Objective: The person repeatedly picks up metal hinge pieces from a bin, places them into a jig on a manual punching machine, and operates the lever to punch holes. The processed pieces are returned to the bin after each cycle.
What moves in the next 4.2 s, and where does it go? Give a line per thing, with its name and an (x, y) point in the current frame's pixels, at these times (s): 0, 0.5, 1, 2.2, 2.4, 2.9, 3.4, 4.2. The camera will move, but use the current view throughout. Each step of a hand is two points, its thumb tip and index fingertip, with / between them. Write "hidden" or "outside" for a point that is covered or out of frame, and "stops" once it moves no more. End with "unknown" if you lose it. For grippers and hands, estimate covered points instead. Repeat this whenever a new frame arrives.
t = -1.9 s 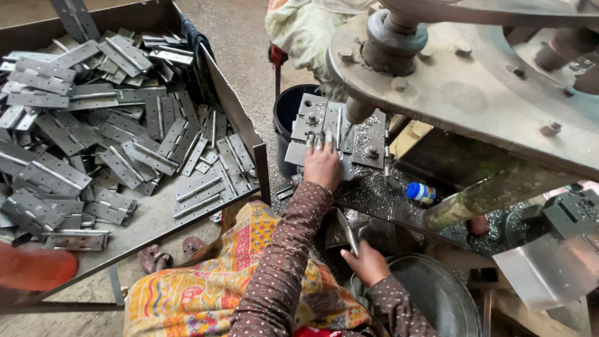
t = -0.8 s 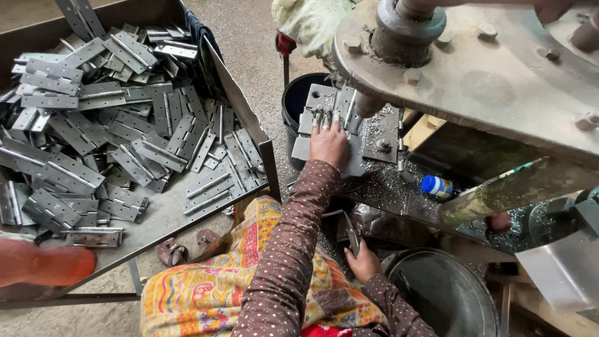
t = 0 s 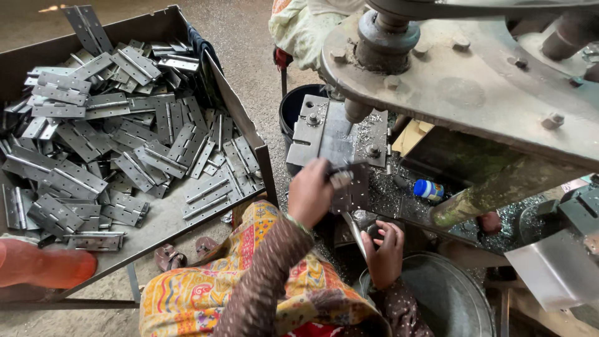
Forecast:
metal lever handle: (356, 234) (350, 224) (350, 224) (349, 232) (356, 231) (346, 235) (344, 240) (363, 223)
steel hinge: (348, 185) (301, 156) (335, 158) (335, 132) (338, 130) (337, 125) (339, 119) (337, 107)
left hand: (329, 178)/(326, 169) (337, 144)/(332, 136) (332, 179)/(325, 166) (331, 162)/(326, 156) (333, 160)/(328, 153) (333, 159)/(331, 153) (333, 150)/(330, 150) (199, 186)/(180, 180)
right hand: (363, 234)/(378, 222) (361, 234)/(375, 224) (358, 236)/(371, 225) (344, 247)/(357, 238) (353, 250)/(368, 248) (344, 251)/(357, 242) (340, 253)/(350, 252) (357, 243)/(365, 243)

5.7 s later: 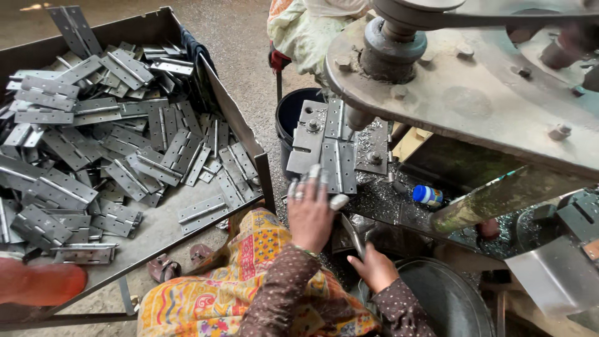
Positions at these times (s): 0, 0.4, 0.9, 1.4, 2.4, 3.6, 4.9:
steel hinge: (337, 167) (336, 156) (338, 135) (337, 142) (341, 121) (319, 151) (334, 143)
left hand: (329, 201)/(320, 175) (336, 180)/(329, 169) (333, 165)/(329, 157) (332, 165)/(329, 158) (336, 147)/(334, 144) (330, 164)/(319, 154) (332, 166)/(327, 157)
right hand: (349, 256)/(366, 251) (348, 257)/(360, 253) (353, 254)/(369, 245) (350, 257)/(366, 248) (341, 257)/(350, 254) (365, 242)/(373, 234) (344, 258)/(355, 258)

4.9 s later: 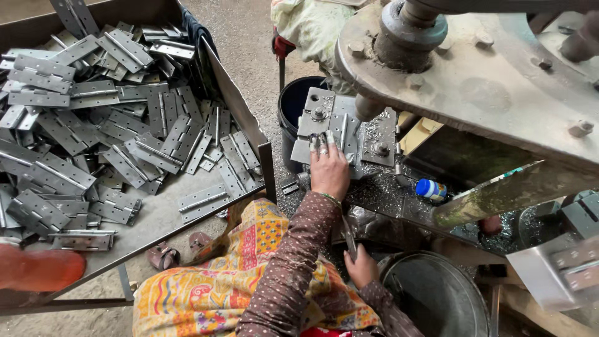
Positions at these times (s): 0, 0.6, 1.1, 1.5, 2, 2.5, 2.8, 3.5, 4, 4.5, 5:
metal lever handle: (349, 238) (354, 238) (359, 228) (359, 233) (370, 224) (370, 222) (367, 229) (364, 236) (364, 232) (349, 235) (361, 225)
steel hinge: (343, 134) (350, 123) (350, 112) stops
steel hinge: (203, 201) (203, 201) (203, 201) (203, 201) (208, 192) (211, 186) (221, 171) (356, 166) (349, 169) (346, 150) (352, 126)
left hand: (339, 158)/(334, 149) (344, 148)/(341, 138) (342, 149)/(340, 140) (345, 170)/(342, 149) (202, 191)/(185, 187) (213, 178)/(203, 175) (216, 179)/(208, 167) (368, 194)/(350, 181) (351, 198)/(340, 183) (343, 167)/(337, 157) (348, 160)/(343, 148)
right hand: (347, 251)/(358, 251) (351, 250)/(364, 245) (356, 249)/(367, 250) (352, 250)/(361, 249) (364, 243)/(372, 247) (363, 244)/(371, 247) (360, 246)/(369, 246) (357, 249)/(367, 249) (357, 247)/(367, 248) (348, 250)/(360, 246) (359, 246)/(372, 244)

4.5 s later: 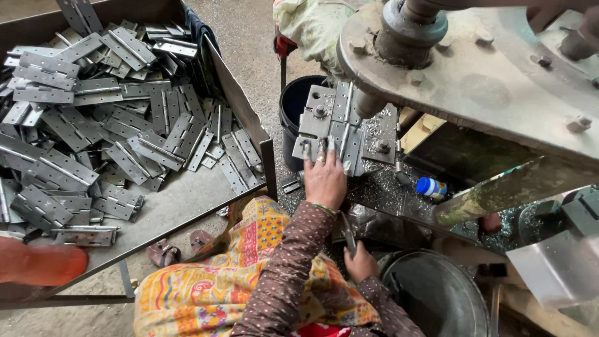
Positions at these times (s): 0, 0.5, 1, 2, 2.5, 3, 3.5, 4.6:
metal lever handle: (348, 234) (360, 225) (363, 231) (357, 234) (364, 228) (363, 227) (365, 227) (353, 236)
steel hinge: (343, 148) (350, 125) (352, 131) (359, 111) (355, 170) (326, 152) (357, 152) (350, 134)
left hand: (341, 166)/(335, 155) (347, 158)/(342, 147) (345, 157)/(342, 149) (346, 142)/(344, 139) (348, 192)/(348, 179) (358, 156)/(356, 147) (359, 175)/(348, 164) (342, 165)/(339, 155)
right hand: (347, 249)/(358, 245) (357, 245)/(371, 243) (359, 248)/(373, 247) (349, 248)/(356, 248) (363, 237)/(378, 228) (363, 239)/(375, 232) (362, 242)/(376, 235) (345, 253)/(353, 253)

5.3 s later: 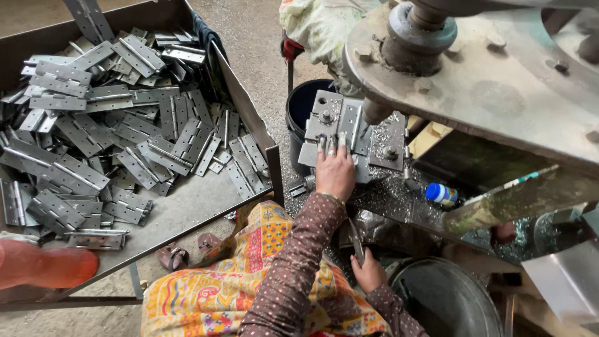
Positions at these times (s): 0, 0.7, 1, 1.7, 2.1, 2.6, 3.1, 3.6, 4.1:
metal lever handle: (357, 242) (362, 240) (374, 232) (374, 232) (371, 239) (367, 233) (365, 228) (358, 236) (358, 240)
steel hinge: (354, 128) (355, 114) (355, 114) (355, 114) (355, 114) (355, 114) (355, 114) (355, 114) hidden
steel hinge: (248, 154) (248, 154) (244, 150) (244, 162) (275, 154) (333, 165) (351, 152) (353, 148) (352, 136)
left hand: (346, 161)/(343, 155) (340, 164)/(337, 153) (255, 167)/(234, 164) (232, 179)/(223, 172) (263, 162)/(253, 156) (325, 178)/(313, 161) (351, 171)/(345, 163) (351, 172)/(342, 162) (349, 161)/(344, 152)
right hand: (353, 255)/(362, 254) (359, 255)/(367, 254) (371, 255)/(380, 257) (367, 249)/(376, 254) (364, 252)/(375, 253) (362, 251)/(377, 251) (363, 247)/(378, 247) (353, 253)/(364, 249) (356, 251)/(367, 250)

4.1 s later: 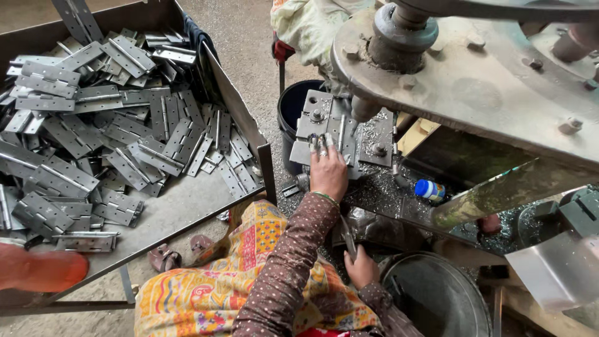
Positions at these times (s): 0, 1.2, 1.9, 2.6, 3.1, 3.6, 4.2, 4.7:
metal lever handle: (348, 239) (349, 239) (358, 225) (357, 227) (353, 236) (355, 233) (355, 237) (348, 238)
steel hinge: (341, 136) (344, 115) (346, 172) (325, 152) (340, 148) (340, 143) (342, 138) (343, 123)
left hand: (338, 160)/(333, 151) (338, 137)/(334, 133) (337, 196)/(338, 180) (338, 170)/(315, 158) (345, 167)/(334, 156) (334, 172)/(331, 160) (337, 158)/(335, 150) (337, 156)/(336, 148)
right hand: (347, 250)/(358, 248) (345, 251)/(356, 250) (363, 237)/(378, 227) (363, 242)/(375, 231) (348, 252)/(364, 240) (352, 251)/(367, 244) (352, 251)/(367, 244) (345, 252)/(353, 250)

